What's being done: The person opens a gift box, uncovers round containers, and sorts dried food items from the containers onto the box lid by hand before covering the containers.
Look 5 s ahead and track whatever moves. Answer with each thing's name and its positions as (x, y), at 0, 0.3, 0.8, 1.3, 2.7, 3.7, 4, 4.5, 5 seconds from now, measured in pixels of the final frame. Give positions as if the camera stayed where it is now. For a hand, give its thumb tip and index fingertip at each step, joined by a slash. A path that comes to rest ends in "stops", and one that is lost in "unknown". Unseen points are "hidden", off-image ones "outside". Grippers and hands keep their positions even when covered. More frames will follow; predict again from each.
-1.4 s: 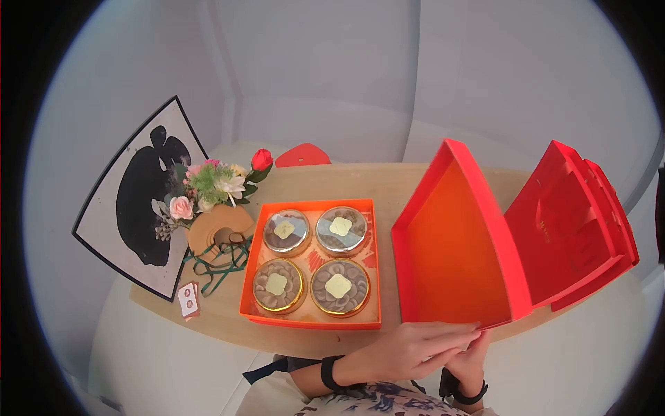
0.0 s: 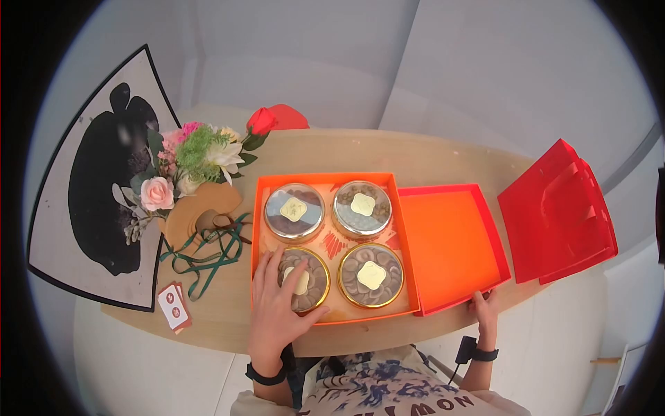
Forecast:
left hand: (321, 309)/(304, 263) (317, 309)/(301, 260) (316, 307)/(303, 262) (319, 303)/(311, 249) (354, 240)/(362, 176) (351, 242)/(351, 180) (350, 242)/(353, 179) (354, 241)/(363, 175) (360, 241)/(367, 176)
right hand: (474, 286)/(481, 282) (467, 292)/(478, 286) (475, 291)/(512, 265) (393, 232)/(395, 178) (370, 238)/(359, 185) (373, 238)/(357, 191) (374, 237)/(356, 192) (369, 238)/(359, 186) (370, 236)/(370, 177)

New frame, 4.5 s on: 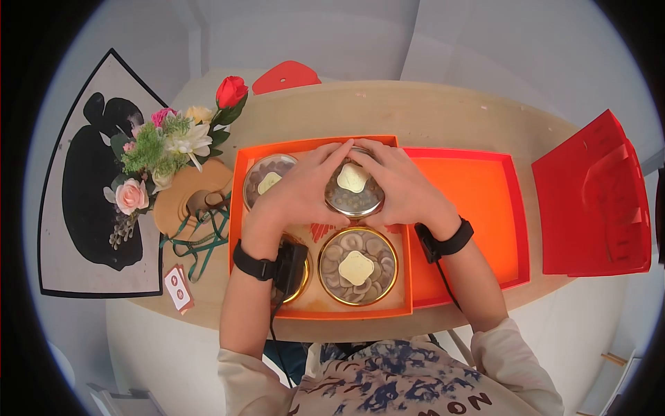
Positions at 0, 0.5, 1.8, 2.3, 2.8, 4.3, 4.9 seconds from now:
clear round container lid with gold rim and label: (353, 181) (357, 178) (176, 311) (202, 297) (218, 293) (223, 286) (219, 285)
left hand: (344, 223)/(354, 141) (349, 224)/(358, 142) (183, 360)/(172, 279) (181, 308)/(195, 289) (205, 300)/(213, 295) (214, 294)/(204, 296) (209, 293)/(193, 293)
right hand: (364, 218)/(348, 155) (366, 215)/(363, 143) (363, 222)/(352, 150) (364, 221)/(352, 157) (364, 221)/(353, 159) (360, 206)/(352, 165) (359, 205)/(351, 176)

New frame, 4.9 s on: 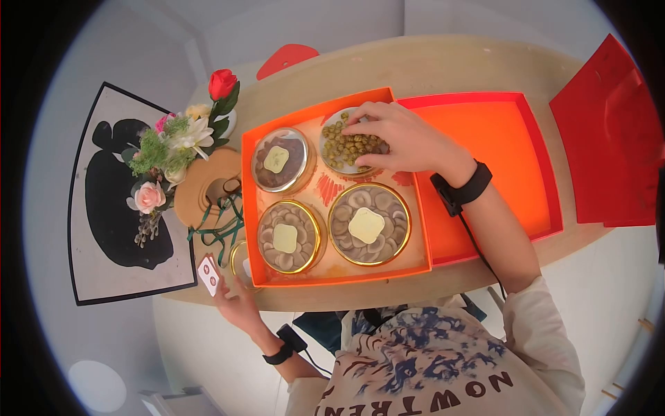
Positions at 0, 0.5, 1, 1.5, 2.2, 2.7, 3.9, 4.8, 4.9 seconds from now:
left hand: (237, 274)/(223, 278) (329, 147)/(317, 103) (351, 169)/(349, 128) (352, 160)/(352, 134) (346, 151)/(342, 135) stops
right hand: (361, 162)/(348, 134) (373, 161)/(348, 125) (372, 162)/(356, 123) (367, 161)/(357, 129) stops

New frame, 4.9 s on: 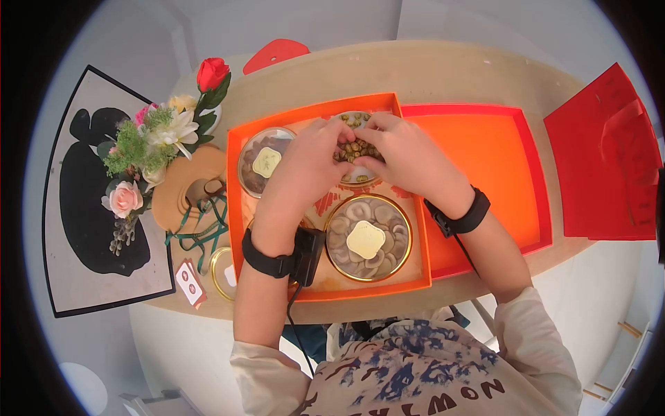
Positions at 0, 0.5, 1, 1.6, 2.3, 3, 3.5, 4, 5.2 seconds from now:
left hand: (349, 162)/(347, 138) (351, 153)/(346, 137) (346, 138)/(346, 126) (346, 118)/(354, 112) (355, 119)/(361, 111) (362, 127)/(367, 117) (370, 132)/(360, 111) (370, 127)/(350, 100) (322, 159)/(320, 143)
right hand: (362, 162)/(359, 137) (363, 149)/(360, 134) (364, 139)/(360, 129) (363, 120)/(362, 108) (411, 126)/(408, 119) (405, 101)/(394, 82) (369, 151)/(358, 125) (370, 136)/(361, 123) (425, 135)/(414, 127)

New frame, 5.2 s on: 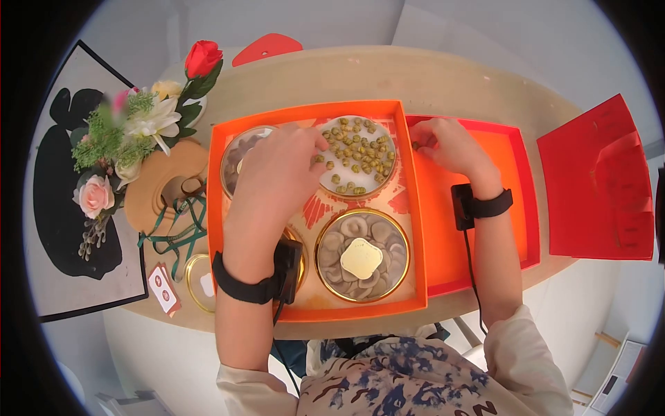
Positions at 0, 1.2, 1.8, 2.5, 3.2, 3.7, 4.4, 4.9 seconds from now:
left hand: (317, 166)/(316, 148) (324, 165)/(323, 153) (327, 146)/(330, 132) (339, 168)/(340, 137) (342, 188)/(347, 146) (340, 187)/(344, 148) (341, 186)/(347, 151) (345, 184)/(348, 155)
right hand: (424, 148)/(414, 138) (382, 151)/(379, 142) (381, 157)/(376, 146) (374, 170)/(367, 128) (375, 185)/(363, 151) (377, 185)/(365, 147) (382, 181)/(367, 148) (376, 175)/(368, 150)

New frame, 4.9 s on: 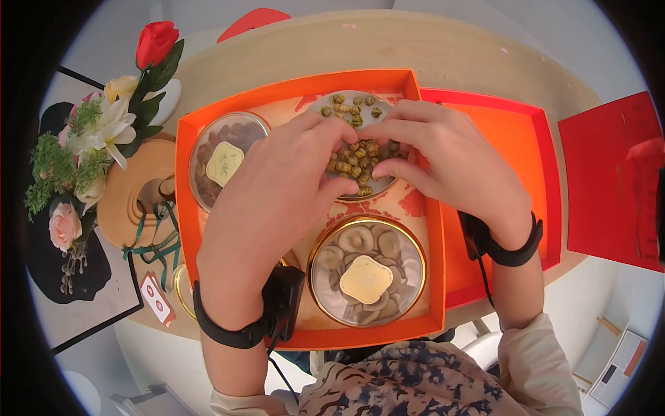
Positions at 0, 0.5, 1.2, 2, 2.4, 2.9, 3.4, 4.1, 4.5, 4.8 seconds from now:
left hand: (343, 183)/(345, 144) (351, 182)/(343, 147) (352, 182)/(352, 152) (346, 173)/(344, 149) (347, 174)/(337, 151) (349, 175)/(337, 150) (349, 177)/(338, 150) (345, 166)/(338, 147) stops
right hand: (384, 169)/(372, 135) (380, 174)/(376, 142) (379, 179)/(375, 144) (380, 170)/(374, 151) (380, 169)/(368, 151) (382, 174)/(369, 149) (381, 172)/(378, 151) (380, 172)/(368, 159) (378, 175)/(369, 162) (379, 167)/(367, 155)

